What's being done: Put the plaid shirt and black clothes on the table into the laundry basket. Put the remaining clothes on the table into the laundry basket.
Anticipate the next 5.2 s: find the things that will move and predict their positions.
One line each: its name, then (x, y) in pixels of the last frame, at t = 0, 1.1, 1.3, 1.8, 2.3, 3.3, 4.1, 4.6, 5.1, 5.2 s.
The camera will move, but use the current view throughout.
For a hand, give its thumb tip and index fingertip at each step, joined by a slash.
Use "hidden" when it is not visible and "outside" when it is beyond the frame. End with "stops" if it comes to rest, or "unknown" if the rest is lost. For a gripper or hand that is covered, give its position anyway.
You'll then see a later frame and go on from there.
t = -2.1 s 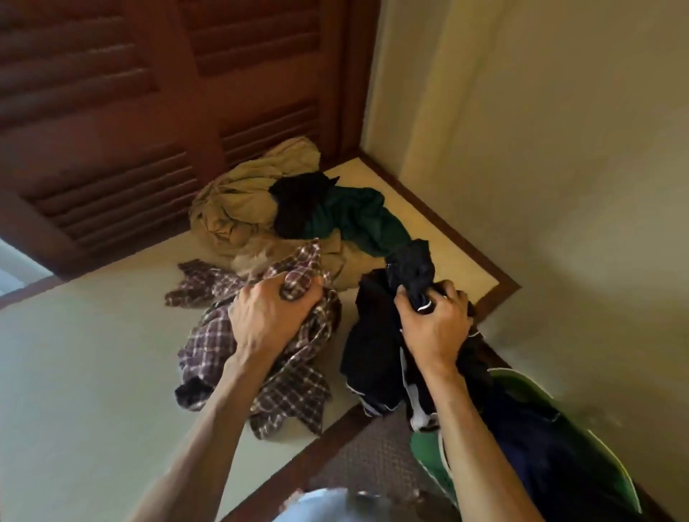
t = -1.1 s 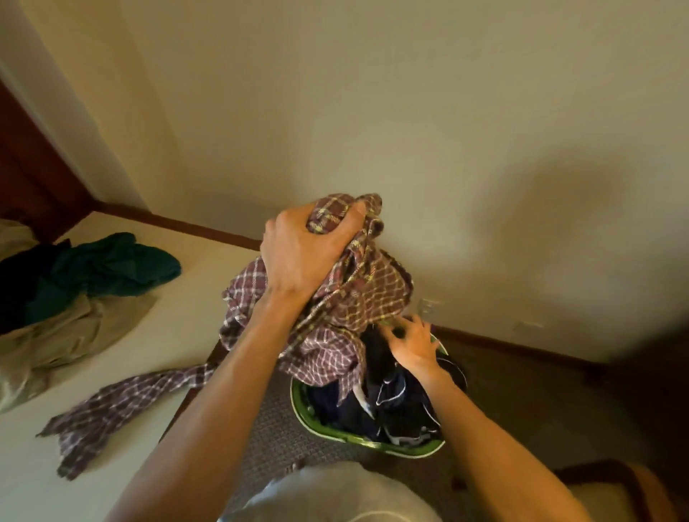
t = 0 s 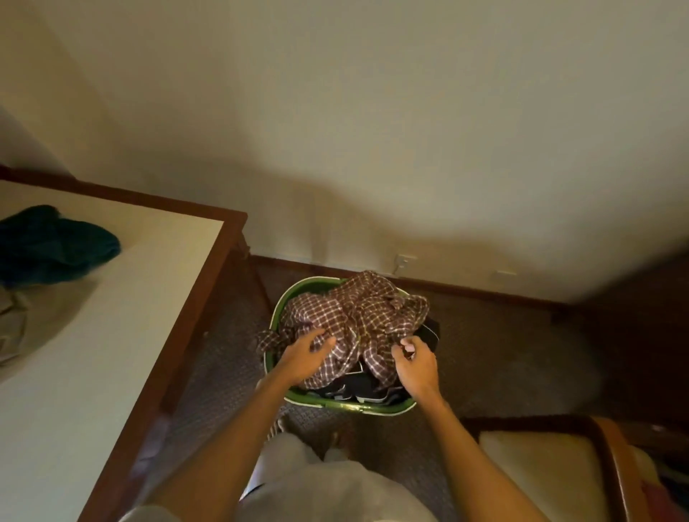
plaid shirt: (350, 323) (344, 338) (341, 323) (345, 342) (340, 328) hidden hidden hidden hidden hidden
khaki garment with red stripes: (13, 323) (13, 323) (13, 323) (13, 323) (13, 323) (13, 323) outside outside outside outside
black and teal clothes bundle: (52, 248) (52, 248) (52, 248) (52, 248) (52, 248) (52, 248) outside outside outside outside
left hand: (338, 339)/(325, 332) (349, 347)/(334, 341) (347, 349)/(340, 356) (342, 343)/(327, 328) (336, 317)/(319, 309) outside outside outside outside outside
right hand: (393, 346)/(396, 347) (358, 339)/(371, 335) (365, 331)/(376, 326) (337, 333)/(356, 323) (342, 315)/(356, 317) outside outside (20, 301)/(21, 276) outside outside

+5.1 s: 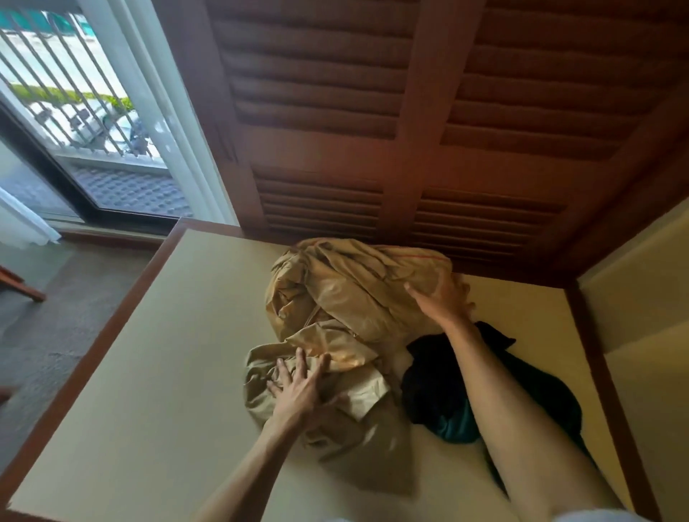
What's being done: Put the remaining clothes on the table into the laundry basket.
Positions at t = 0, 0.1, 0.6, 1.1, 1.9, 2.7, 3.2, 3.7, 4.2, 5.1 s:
khaki garment with red stripes: (339, 344) (337, 336) (322, 329) (338, 366) (338, 376) (313, 362) (316, 373) (330, 391) (334, 402) outside
black and teal clothes bundle: (484, 387) (484, 387) (484, 387) (484, 387) (484, 387) (484, 387) (484, 387) (484, 383) (472, 383) outside
left hand: (348, 393)/(326, 352) (340, 381)/(325, 349) (332, 316)/(322, 317) (296, 295)/(285, 290) (347, 387)/(335, 351) (382, 359)/(384, 332) (349, 365)/(314, 318) (346, 341)/(316, 329) (351, 337)/(334, 342) outside
right hand: (406, 284)/(436, 271) (406, 262)/(428, 254) (341, 295)/(345, 288) (340, 438)/(334, 407) (367, 369)/(384, 360) (305, 427)/(312, 378) (368, 392)/(374, 377) (414, 364)/(447, 358) (413, 355)/(423, 357) outside

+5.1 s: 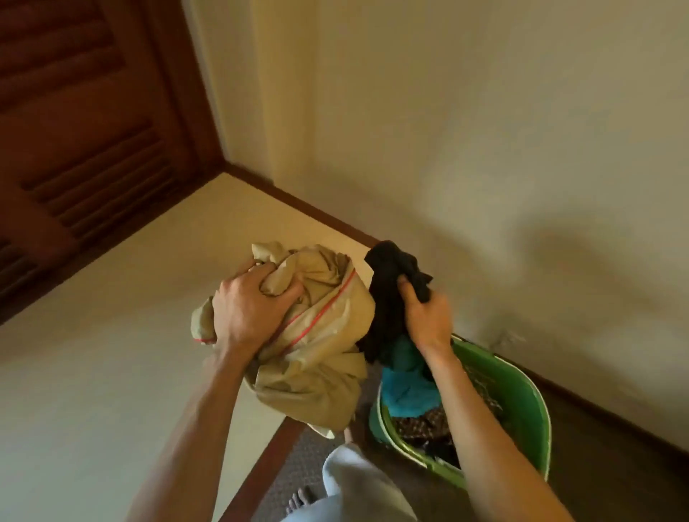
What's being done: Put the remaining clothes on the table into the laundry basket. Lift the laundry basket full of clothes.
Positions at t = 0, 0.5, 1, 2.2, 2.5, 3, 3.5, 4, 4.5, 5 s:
khaki garment with red stripes: (304, 334) (430, 343) (483, 367) (459, 412) (459, 412) (459, 412) (459, 412) (471, 414) (450, 455) outside
black and teal clothes bundle: (401, 334) (528, 412) (531, 474) (531, 474) (531, 474) hidden hidden hidden hidden hidden
green laundry basket: (463, 414) (463, 414) (463, 414) (463, 414) (464, 414) (446, 421) (462, 415) (468, 416) (446, 461) outside
left hand: (297, 278)/(283, 285) (501, 309)/(476, 302) (574, 352)/(544, 328) (484, 416)/(465, 417) (455, 389)/(441, 383) (423, 376)/(391, 348) (446, 345)/(433, 369) (471, 363)/(471, 387) (449, 427)/(454, 465) outside
right hand: (401, 277)/(397, 301) (558, 367)/(551, 375) (629, 435)/(629, 440) (562, 450)/(554, 460) (550, 435)/(552, 445) (525, 442)/(542, 455) (560, 407)/(544, 427) (538, 390)/(532, 412) (511, 426)/(494, 447) outside

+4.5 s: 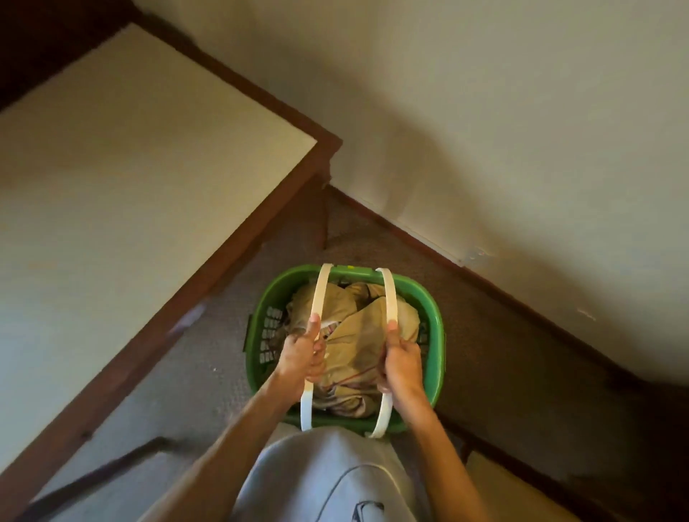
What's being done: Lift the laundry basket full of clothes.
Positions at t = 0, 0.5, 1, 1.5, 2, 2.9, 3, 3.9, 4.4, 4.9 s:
khaki garment with red stripes: (350, 344) (277, 439) outside outside outside outside outside outside outside outside
green laundry basket: (344, 349) (284, 432) outside outside outside outside outside outside outside outside
left hand: (319, 314)/(314, 347) (191, 483)/outside outside outside outside outside outside outside outside outside
right hand: (389, 321)/(373, 338) (281, 406)/(295, 448) outside outside outside outside outside outside outside outside

